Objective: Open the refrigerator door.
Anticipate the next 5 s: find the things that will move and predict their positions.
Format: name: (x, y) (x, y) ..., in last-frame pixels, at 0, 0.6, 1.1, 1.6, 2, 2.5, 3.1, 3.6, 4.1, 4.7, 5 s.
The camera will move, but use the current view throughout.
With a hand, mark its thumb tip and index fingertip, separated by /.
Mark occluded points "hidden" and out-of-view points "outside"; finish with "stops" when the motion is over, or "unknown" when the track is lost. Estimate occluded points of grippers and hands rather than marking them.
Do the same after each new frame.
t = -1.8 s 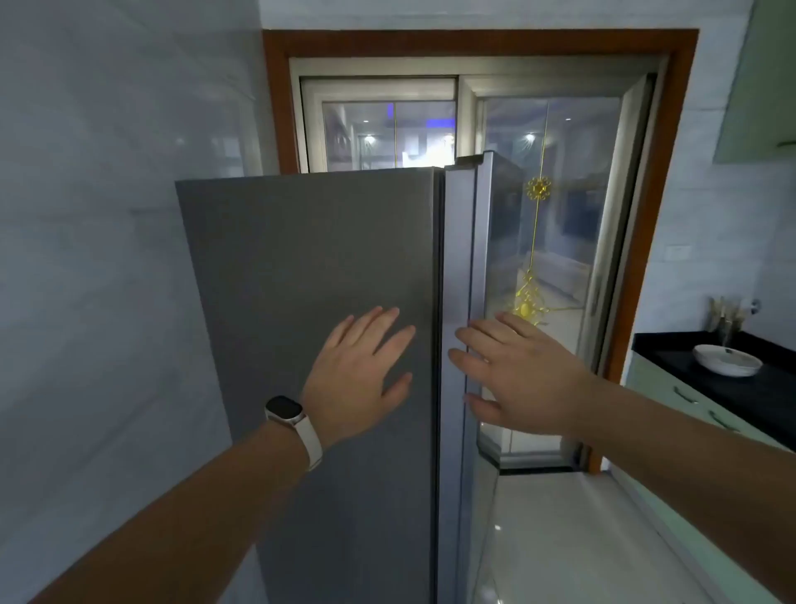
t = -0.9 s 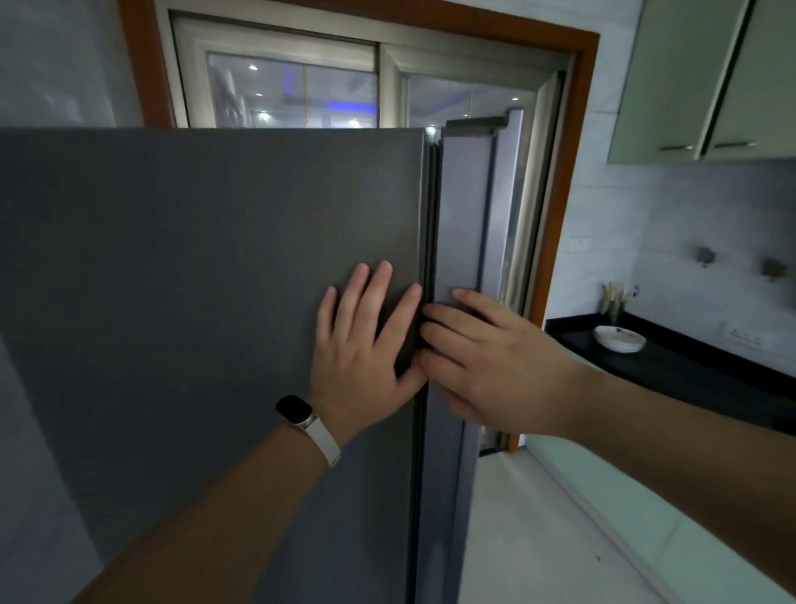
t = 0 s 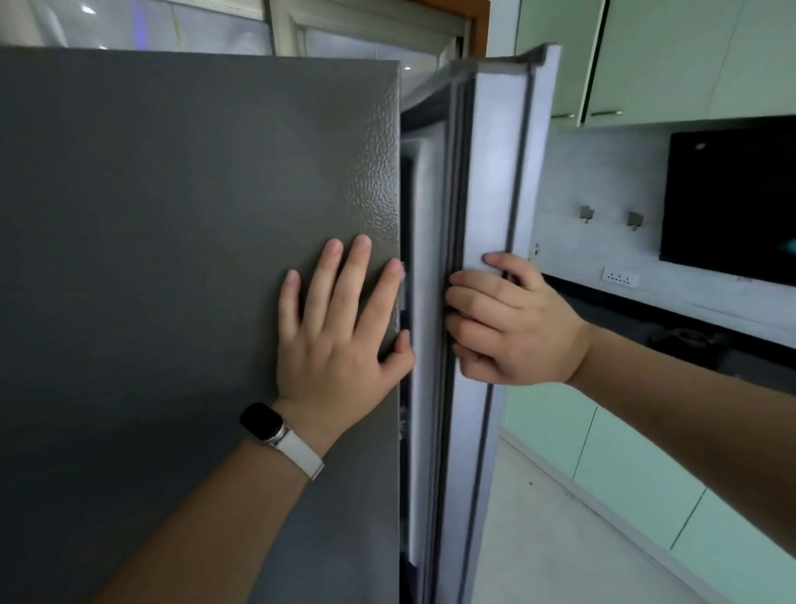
grey upper refrigerator door: (479, 336) (530, 321) (618, 290) (653, 290) (648, 274) (598, 233) (556, 225) (575, 214) (570, 223) stops
left hand: (392, 319)/(384, 256) (461, 316)/(476, 258) (584, 291)/(572, 250) (598, 277)/(583, 239) (601, 269)/(594, 229) (608, 252)/(611, 219) (599, 238)/(602, 212) (584, 230)/(585, 208) (570, 224)/(567, 203) (582, 227)/(570, 208) (580, 251)/(573, 238)
right hand: (457, 329)/(453, 312) (571, 312)/(569, 287) (626, 312)/(610, 279) (635, 307)/(621, 271) (629, 295)/(619, 263) (610, 274)/(613, 246) (592, 259)/(594, 236) (578, 249)/(578, 228) (564, 241)/(560, 221) (568, 249)/(559, 233) (588, 257)/(578, 245)

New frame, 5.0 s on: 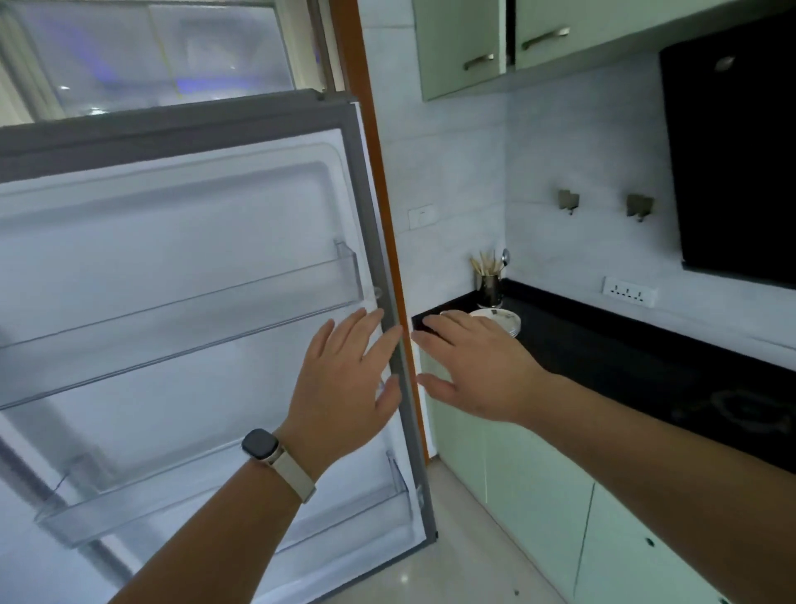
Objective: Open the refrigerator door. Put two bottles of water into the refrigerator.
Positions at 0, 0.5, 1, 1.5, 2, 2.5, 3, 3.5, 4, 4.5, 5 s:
left hand: (396, 370)/(391, 331) (454, 516)/(467, 466) outside unknown
right hand: (422, 375)/(420, 337) (517, 539)/(532, 475) outside unknown

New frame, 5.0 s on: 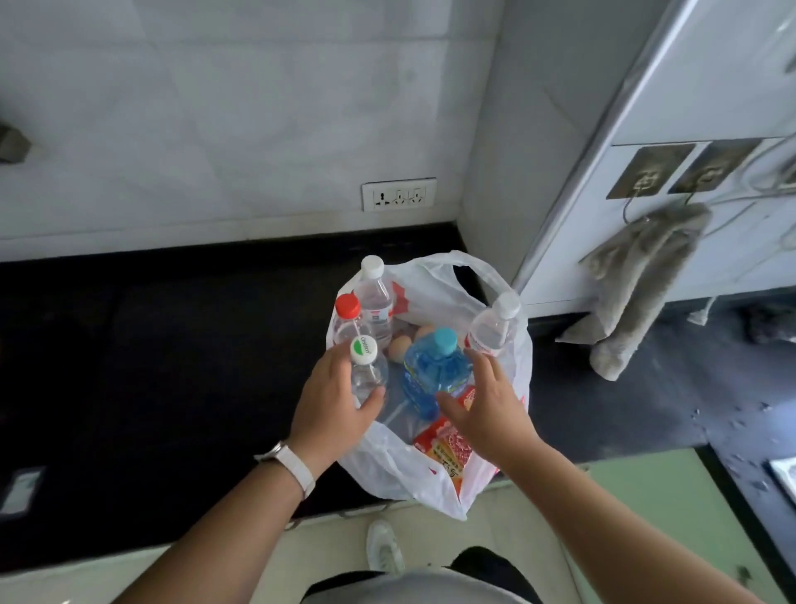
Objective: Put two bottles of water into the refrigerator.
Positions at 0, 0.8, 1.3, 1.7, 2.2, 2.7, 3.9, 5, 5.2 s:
clear water bottle with green label: (368, 377) (378, 380) (370, 379) (338, 392) outside hidden hidden hidden hidden
large blue bottle: (435, 371) (434, 369) (446, 369) (426, 364) (267, 510) outside hidden hidden hidden
left hand: (380, 392)/(360, 350) (406, 393)/(376, 355) (402, 387)/(362, 358) (372, 402)/(327, 372) outside unknown
right hand: (434, 389)/(461, 342) (423, 394)/(451, 342) (438, 396)/(455, 339) (424, 392)/(429, 325) (252, 556)/(248, 464) outside unknown

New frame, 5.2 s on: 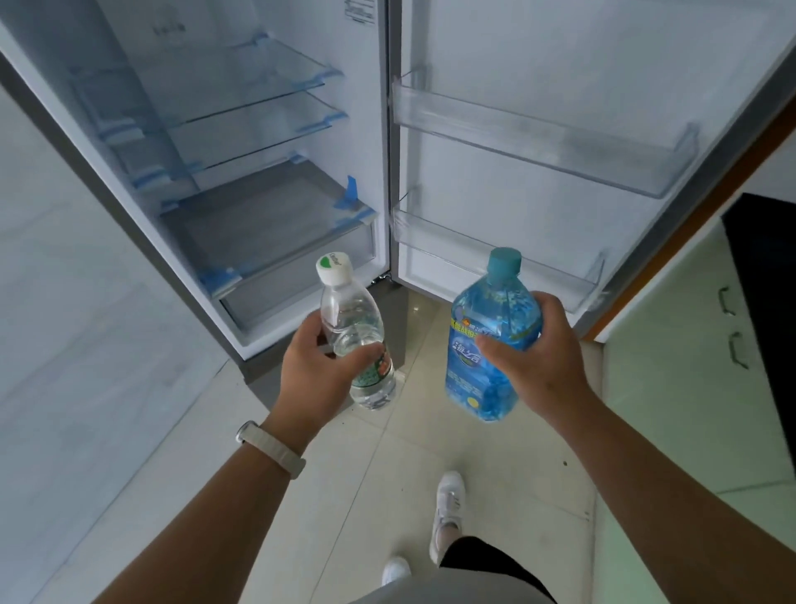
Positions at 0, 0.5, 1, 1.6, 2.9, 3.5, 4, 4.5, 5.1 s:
clear water bottle with green label: (356, 334) (336, 206) (274, 102) (165, 0) outside outside outside outside outside
large blue bottle: (491, 339) (433, 207) (373, 119) (275, 21) outside (190, 2) outside stops
left hand: (379, 346)/(356, 319) (348, 233)/(325, 210) (282, 136)/(261, 111) (192, 24)/(164, 23) (166, 39)/(130, 10) (169, 46)/(137, 31) (153, 39)/(123, 29) (156, 22)/(100, 19) (192, 88)/(171, 75)
right hand: (480, 342)/(509, 306) (423, 224)/(438, 193) (363, 138)/(372, 111) (266, 39)/(287, 5) (198, 25)/outside (190, 54)/(210, 23) (177, 37)/(194, 13) (188, 30)/(201, 13) (208, 76)/(208, 60)

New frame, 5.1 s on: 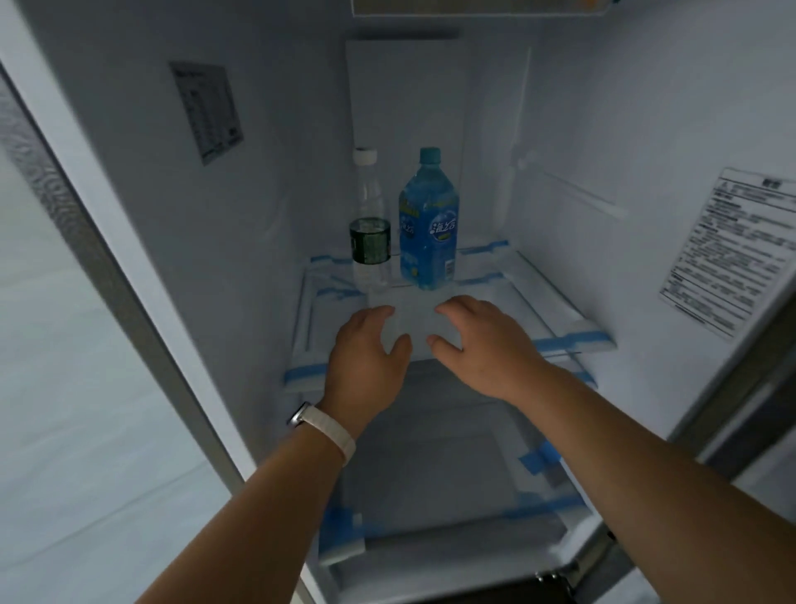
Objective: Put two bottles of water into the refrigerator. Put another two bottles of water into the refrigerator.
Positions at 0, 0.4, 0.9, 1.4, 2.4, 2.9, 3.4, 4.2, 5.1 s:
left hand: (405, 336)/(389, 311) (397, 449)/(379, 404) outside unknown
right hand: (429, 335)/(437, 305) (450, 434)/(445, 391) outside unknown

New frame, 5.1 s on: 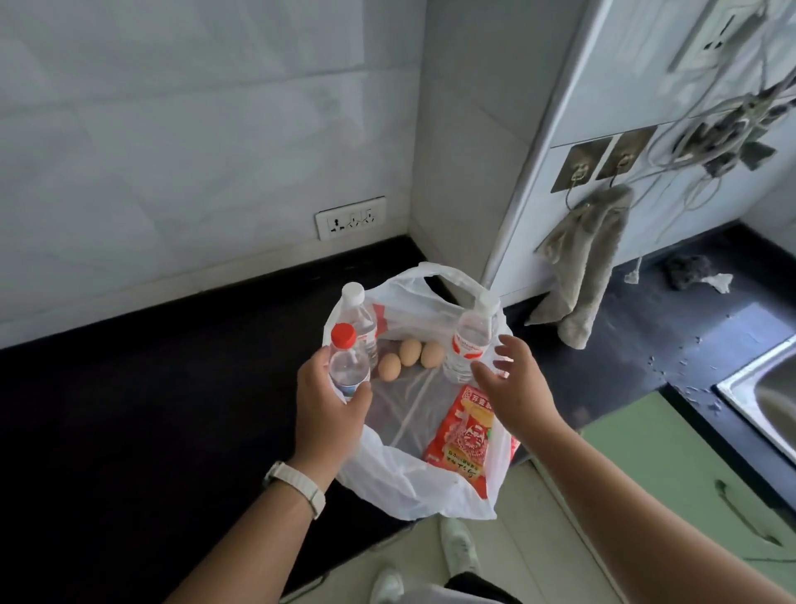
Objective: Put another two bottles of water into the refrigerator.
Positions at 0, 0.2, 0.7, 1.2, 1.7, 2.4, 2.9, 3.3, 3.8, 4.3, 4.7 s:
red-capped water bottle: (350, 371) (348, 371) (347, 376) (352, 376) (321, 400) outside hidden hidden hidden hidden hidden
white-capped water bottle with red label: (470, 340) (470, 340) (474, 337) (465, 333) (422, 345) outside hidden hidden hidden hidden hidden
left hand: (369, 385)/(347, 353) (373, 371)/(353, 354) (379, 374)/(352, 360) (386, 373)/(358, 361) (370, 396)/(331, 377) outside unknown
right hand: (473, 362)/(501, 335) (473, 352)/(504, 321) (459, 350)/(476, 317) (454, 351)/(461, 318) (421, 372)/(406, 321) outside unknown

